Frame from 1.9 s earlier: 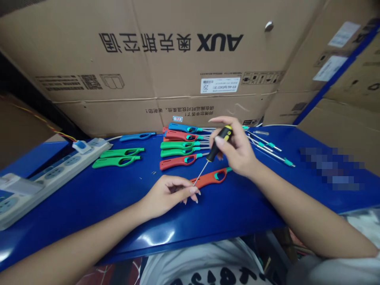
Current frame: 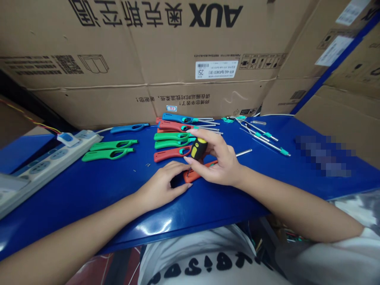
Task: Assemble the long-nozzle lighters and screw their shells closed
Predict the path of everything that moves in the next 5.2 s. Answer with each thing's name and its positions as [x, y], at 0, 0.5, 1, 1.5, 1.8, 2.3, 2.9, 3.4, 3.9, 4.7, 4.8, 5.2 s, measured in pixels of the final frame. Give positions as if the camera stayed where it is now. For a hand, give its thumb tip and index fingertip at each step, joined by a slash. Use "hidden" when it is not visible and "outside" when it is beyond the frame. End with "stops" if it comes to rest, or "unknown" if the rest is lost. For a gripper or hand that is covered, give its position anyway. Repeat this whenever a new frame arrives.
black and yellow screwdriver: [198, 153] [189, 147] [183, 149] [179, 154] [188, 152] [181, 149] [187, 149] [188, 153] [182, 153] stops
right hand: [189, 163]/[189, 133] [182, 155]/[172, 133] [172, 159]/[164, 136] [173, 147]/[167, 135] [176, 154]/[174, 140] [184, 143]/[168, 128] [181, 150]/[176, 138] [179, 155]/[174, 140] [183, 148]/[167, 139] [185, 151]/[164, 140] [182, 151]/[166, 141] [183, 150]/[167, 135]

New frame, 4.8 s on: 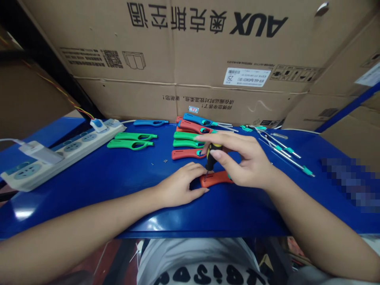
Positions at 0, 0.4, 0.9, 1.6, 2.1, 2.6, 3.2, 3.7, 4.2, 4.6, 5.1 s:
black and yellow screwdriver: [211, 157] [212, 156] [220, 156] [215, 156] [220, 157] [219, 157] [228, 156] [231, 153] [231, 154] [231, 149] [232, 143]
orange-red long-nozzle lighter: [221, 177] [221, 177] [221, 178] [220, 179] [223, 181] [223, 182] [224, 190] stops
red long-nozzle lighter: [192, 154] [192, 154] [192, 154] [192, 154] [192, 154] [192, 154] [197, 153] [196, 153] [211, 175] stops
green long-nozzle lighter: [191, 143] [191, 143] [191, 143] [191, 143] [191, 143] [191, 143] [191, 143] [191, 143] [191, 143] [199, 148] [202, 155]
red long-nozzle lighter: [196, 127] [196, 127] [196, 127] [196, 127] [196, 127] [196, 127] [196, 127] [196, 127] [196, 127] [196, 127] [200, 135]
left hand: [208, 191]/[215, 175] [208, 191]/[215, 176] [208, 191]/[216, 176] [208, 191]/[215, 177] [204, 191]/[217, 177] [204, 191]/[216, 177] [200, 171]/[205, 160] [189, 160]/[195, 152] [198, 163]/[201, 154] [184, 149]/[188, 145] [184, 136]/[184, 129]
right hand: [214, 153]/[199, 141] [214, 152]/[200, 135] [209, 157]/[201, 143] [210, 160]/[200, 144] [209, 156]/[207, 152] [206, 158]/[205, 148] [229, 140]/[225, 145] [224, 139]/[230, 150] [227, 136]/[232, 149] [228, 132]/[232, 141] [226, 133]/[231, 143]

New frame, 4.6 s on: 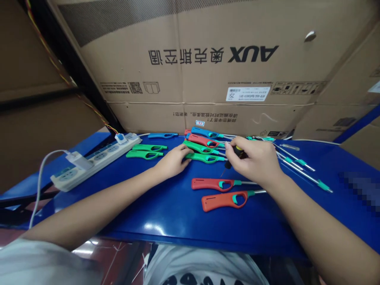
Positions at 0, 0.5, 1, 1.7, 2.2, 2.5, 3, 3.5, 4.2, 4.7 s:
black and yellow screwdriver: [232, 159] [233, 154] [233, 151] [220, 176] [218, 160] [217, 162] [219, 148] [221, 146] [227, 147] [226, 139]
green long-nozzle lighter: [201, 148] [201, 148] [201, 148] [200, 156] [197, 155] [198, 155] [203, 156] stops
red long-nozzle lighter: [204, 142] [203, 147] [207, 147] [204, 148] [204, 148] [204, 148] [205, 148] [208, 150] stops
left hand: [190, 159]/[195, 155] [191, 147]/[191, 140] [194, 150]/[193, 144] [186, 154]/[187, 143] [186, 158]/[186, 151] [187, 160]/[189, 151] [189, 158]/[189, 150] [189, 140]/[189, 134] [194, 141]/[196, 135] [191, 146]/[191, 141]
right hand: [228, 144]/[232, 152] [227, 145]/[233, 154] [228, 141]/[234, 148] [213, 186]/[214, 178] [210, 168]/[210, 163] [210, 169]/[209, 161] [214, 153]/[214, 146] [222, 150]/[217, 147] [224, 150]/[223, 146] [224, 144]/[223, 141]

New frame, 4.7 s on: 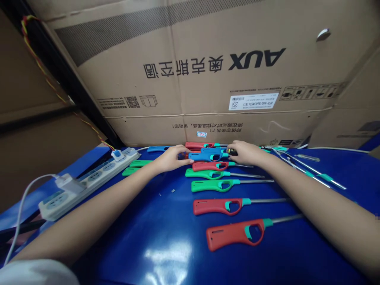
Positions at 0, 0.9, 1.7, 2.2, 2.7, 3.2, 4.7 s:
black and yellow screwdriver: [232, 151] [237, 149] [238, 145] [259, 195] [262, 211] [250, 172] [244, 176]
blue long-nozzle lighter: [216, 150] [216, 153] [217, 146] [226, 204] [234, 226] [227, 215] [237, 228]
small metal screw: hidden hidden hidden hidden [171, 192] [171, 192] [206, 200]
left hand: [193, 161]/[192, 155] [192, 161]/[197, 156] [190, 162]/[197, 156] [212, 215]/[216, 196] [218, 245]/[221, 222] [213, 227]/[217, 208] [215, 225]/[214, 200]
right hand: [229, 157]/[228, 153] [234, 155]/[228, 151] [235, 147]/[232, 144] [248, 199]/[247, 198] [253, 217]/[248, 214] [230, 180]/[237, 181] [253, 149]/[249, 164]

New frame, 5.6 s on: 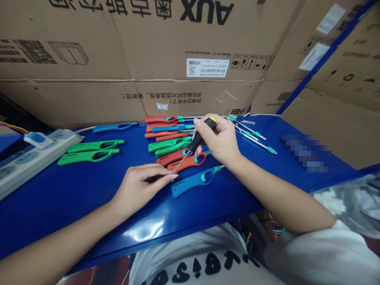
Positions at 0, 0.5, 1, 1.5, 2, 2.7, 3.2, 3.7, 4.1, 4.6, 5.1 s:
black and yellow screwdriver: [195, 142] [196, 141] [194, 141] [192, 145] [180, 154] [178, 153] [172, 162] [176, 157] [174, 159] [185, 161] [178, 164]
blue long-nozzle lighter: [198, 180] [198, 180] [198, 180] [198, 180] [198, 180] [191, 183] [186, 187] [192, 185] [194, 185] stops
small metal screw: [173, 173] [171, 171] [171, 171] [173, 175] [181, 188] [177, 188] hidden hidden hidden hidden hidden
left hand: [176, 176]/[176, 176] [175, 174]/[175, 175] [174, 174]/[174, 175] [176, 178]/[176, 179] [185, 192]/[185, 194] [182, 199]/[185, 179] [181, 196]/[182, 185] [182, 197]/[187, 182] [187, 199]/[189, 182] stops
right hand: [193, 118]/[199, 131] [193, 117]/[201, 133] [192, 116]/[200, 132] [187, 125]/[196, 135] [177, 169]/[168, 128] [175, 165]/[169, 130] [171, 177]/[163, 144] [170, 171]/[161, 142] [170, 166]/[160, 146] [171, 168]/[165, 151] [175, 162]/[159, 145]

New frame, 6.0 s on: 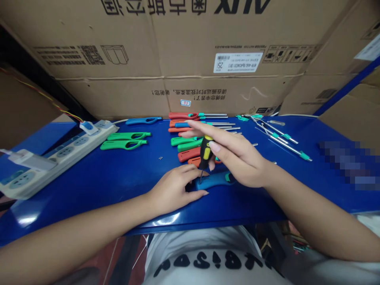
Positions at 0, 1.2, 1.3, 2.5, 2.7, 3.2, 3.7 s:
black and yellow screwdriver: [205, 154] [205, 158] [202, 158] [206, 158] [201, 155] [197, 167] [201, 170]
blue long-nozzle lighter: [217, 180] [212, 181] [213, 180] [212, 184] [214, 183] [210, 184] [200, 188]
right hand: [211, 148]/[186, 131] [202, 159]/[188, 142] [206, 155]/[184, 136] [196, 169]/[192, 147] [205, 155]/[189, 136] [199, 166]/[181, 156] [190, 179]/[185, 165]

